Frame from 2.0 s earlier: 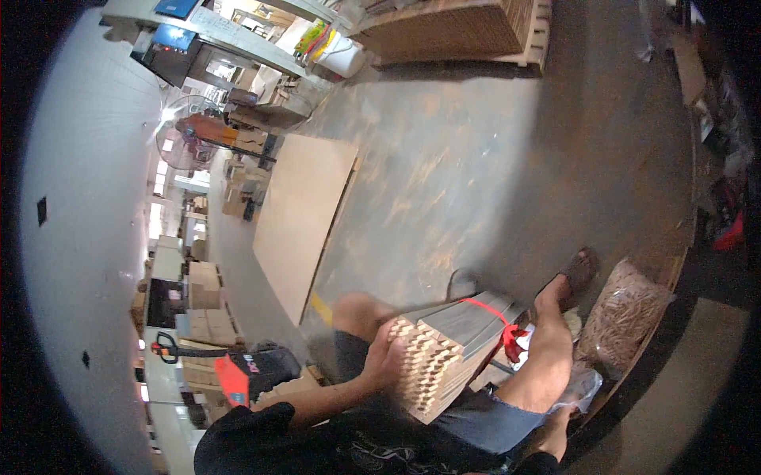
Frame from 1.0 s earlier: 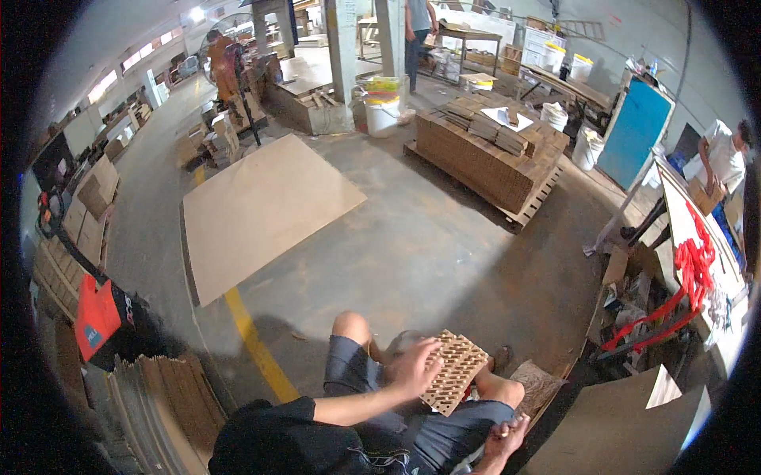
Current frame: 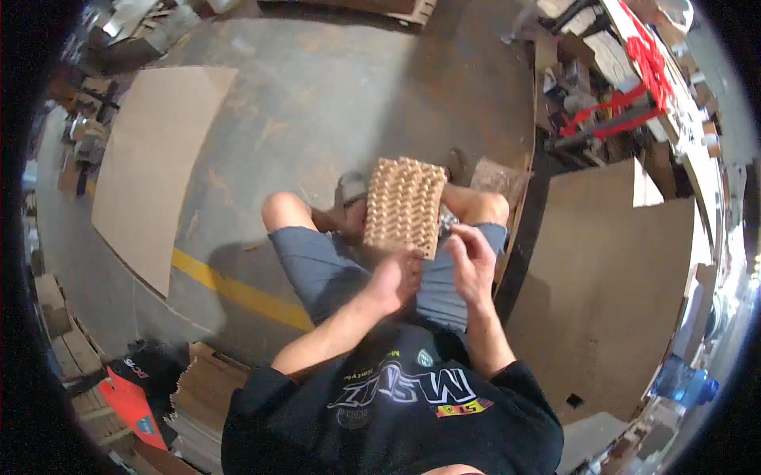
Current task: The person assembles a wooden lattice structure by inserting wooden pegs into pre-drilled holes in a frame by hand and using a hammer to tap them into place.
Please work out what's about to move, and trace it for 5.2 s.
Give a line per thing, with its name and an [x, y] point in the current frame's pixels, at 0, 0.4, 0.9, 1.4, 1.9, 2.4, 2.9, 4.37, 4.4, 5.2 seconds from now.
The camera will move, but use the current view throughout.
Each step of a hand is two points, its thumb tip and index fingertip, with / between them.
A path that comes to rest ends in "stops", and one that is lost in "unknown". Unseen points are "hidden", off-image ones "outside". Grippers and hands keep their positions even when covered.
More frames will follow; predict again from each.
left hand: [408, 248]/[416, 253] [394, 261]/[403, 271] [400, 258]/[408, 262] [408, 259]/[419, 263] [409, 263]/[416, 268] [412, 264]/[421, 266] [416, 265]/[426, 267] [414, 261]/[420, 264] [412, 261]/[419, 264] [352, 187]/[359, 188]
right hand: [451, 240]/[451, 227] [448, 251]/[449, 246] [439, 259]/[437, 255] [411, 284]/[414, 277] [433, 255]/[432, 251] [423, 267]/[425, 258] [425, 276]/[428, 271] [432, 262]/[433, 258] [431, 261]/[433, 258] [455, 208]/[441, 198]

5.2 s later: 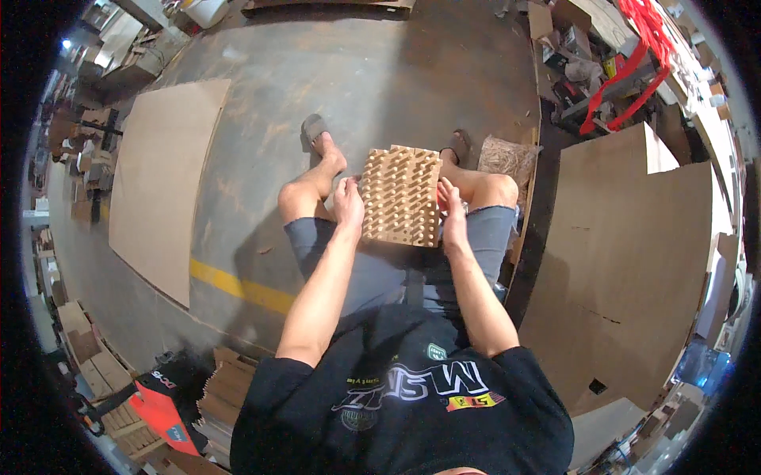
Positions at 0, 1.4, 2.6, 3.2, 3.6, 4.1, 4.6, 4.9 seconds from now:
left hand: [347, 177]/[356, 178] [394, 261]/[403, 249] [401, 242]/[408, 246] [394, 241]/[425, 255] [391, 240]/[413, 252] [393, 238]/[413, 253] [408, 240]/[433, 259] [404, 240]/[429, 256]
right hand: [455, 187]/[441, 178] [401, 276]/[401, 270] [416, 238]/[421, 237] [401, 276]/[404, 268] [411, 239]/[408, 234] [404, 237]/[405, 232] [414, 279]/[415, 270] [411, 279]/[411, 270]

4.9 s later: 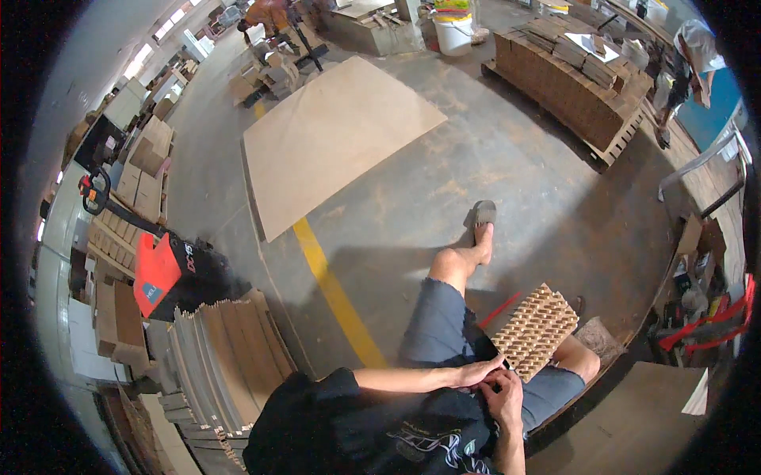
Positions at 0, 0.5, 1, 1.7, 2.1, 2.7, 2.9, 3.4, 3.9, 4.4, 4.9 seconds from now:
left hand: [500, 352]/[504, 376] [496, 348]/[499, 369] [496, 351]/[499, 368] [496, 352]/[505, 372] [499, 354]/[505, 379] [495, 347]/[499, 368] [497, 346]/[500, 369] [493, 351]/[503, 370] [493, 344]/[506, 368] [491, 339]/[503, 363] [497, 359]/[502, 371]
right hand: [484, 383]/[490, 377] [524, 376]/[529, 372] [518, 377]/[521, 374] [478, 386]/[483, 378] [477, 390]/[483, 382] [518, 369]/[518, 362] [513, 368]/[516, 362] [500, 373]/[504, 365] [484, 379]/[490, 374] [511, 358]/[514, 356] [513, 372]/[516, 365]

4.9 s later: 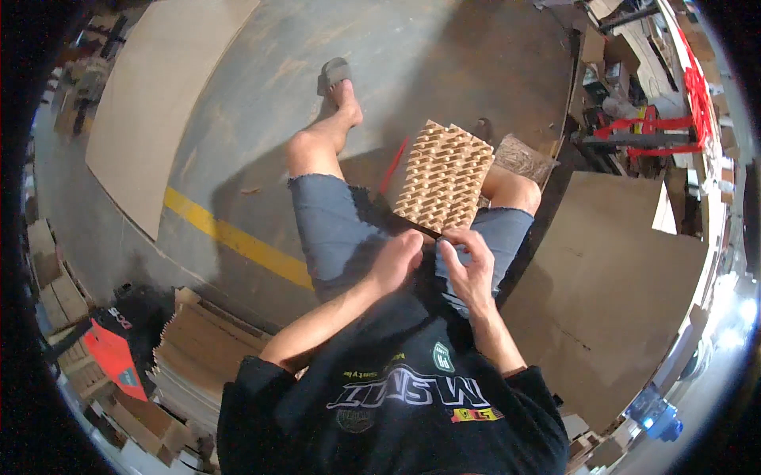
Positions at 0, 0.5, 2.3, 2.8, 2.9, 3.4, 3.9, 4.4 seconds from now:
bundle of wooden slats with pegs: [444, 178] [444, 178] [408, 222] [438, 190] [433, 185] [448, 180] stops
hammer: hidden hidden hidden hidden hidden [511, 253] [475, 253] [492, 248]
left hand: [420, 233]/[433, 242] [463, 250]/[465, 236] [411, 239]/[412, 213] [439, 206]/[442, 176] [437, 199]/[436, 170] [450, 184]/[457, 154] stops
right hand: [446, 243]/[445, 234] [481, 242]/[469, 238] [463, 140]/[458, 139] [478, 219]/[470, 217] [478, 221]/[470, 218] [504, 271]/[500, 263] [471, 270]/[474, 268] [484, 264]/[484, 260]

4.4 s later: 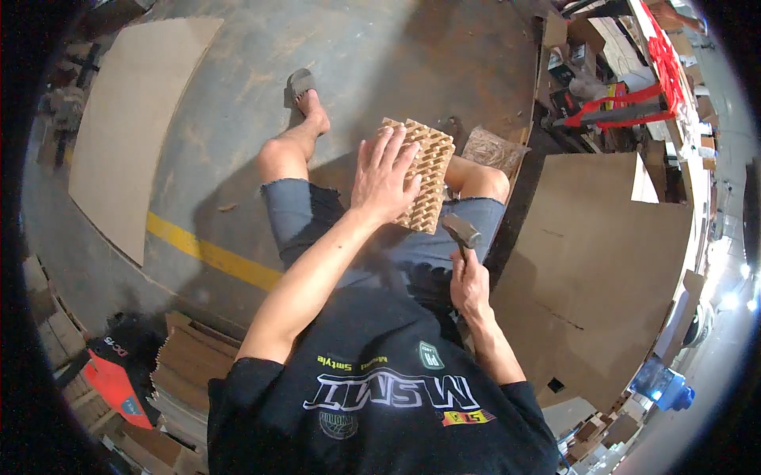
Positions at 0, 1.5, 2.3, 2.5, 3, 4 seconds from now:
hammer: [464, 239] [445, 206] [443, 195] [445, 185] [465, 173] [446, 165]
right hand: [457, 255]/[457, 251] [449, 226]/[452, 227] [443, 214]/[446, 214] [447, 204]/[451, 206] [461, 194]/[461, 191] [452, 188]/[458, 179]

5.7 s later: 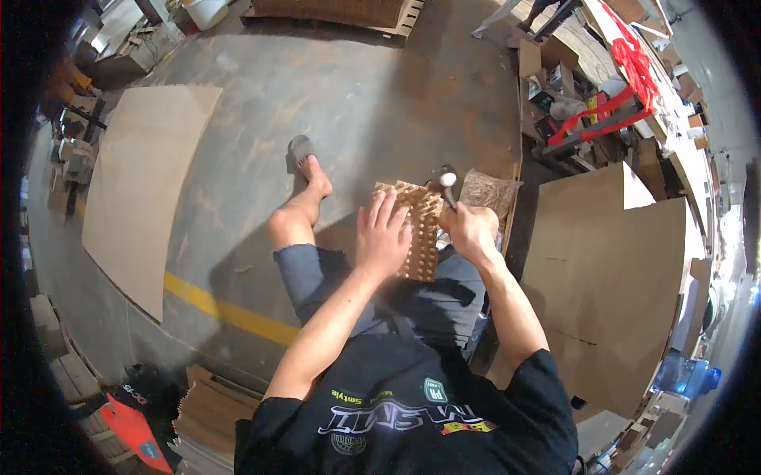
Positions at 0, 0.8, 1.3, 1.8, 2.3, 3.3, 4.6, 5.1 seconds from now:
hammer: [448, 191] [447, 275] [435, 286] [420, 275] [433, 270] [430, 253] [431, 211] [419, 216]
left hand: [408, 228]/[405, 207] [392, 216]/[374, 186] [395, 216]/[378, 189] [392, 216]/[376, 189] [393, 216]/[375, 188] [390, 215]/[377, 190] [384, 210]/[377, 189] [385, 208]/[378, 189]
right hand: [454, 212]/[458, 218] [449, 293]/[448, 286] [430, 300]/[434, 297] [423, 289]/[429, 283] [431, 285]/[437, 283] [427, 270]/[434, 266] [430, 236]/[436, 233] [424, 236]/[428, 225]

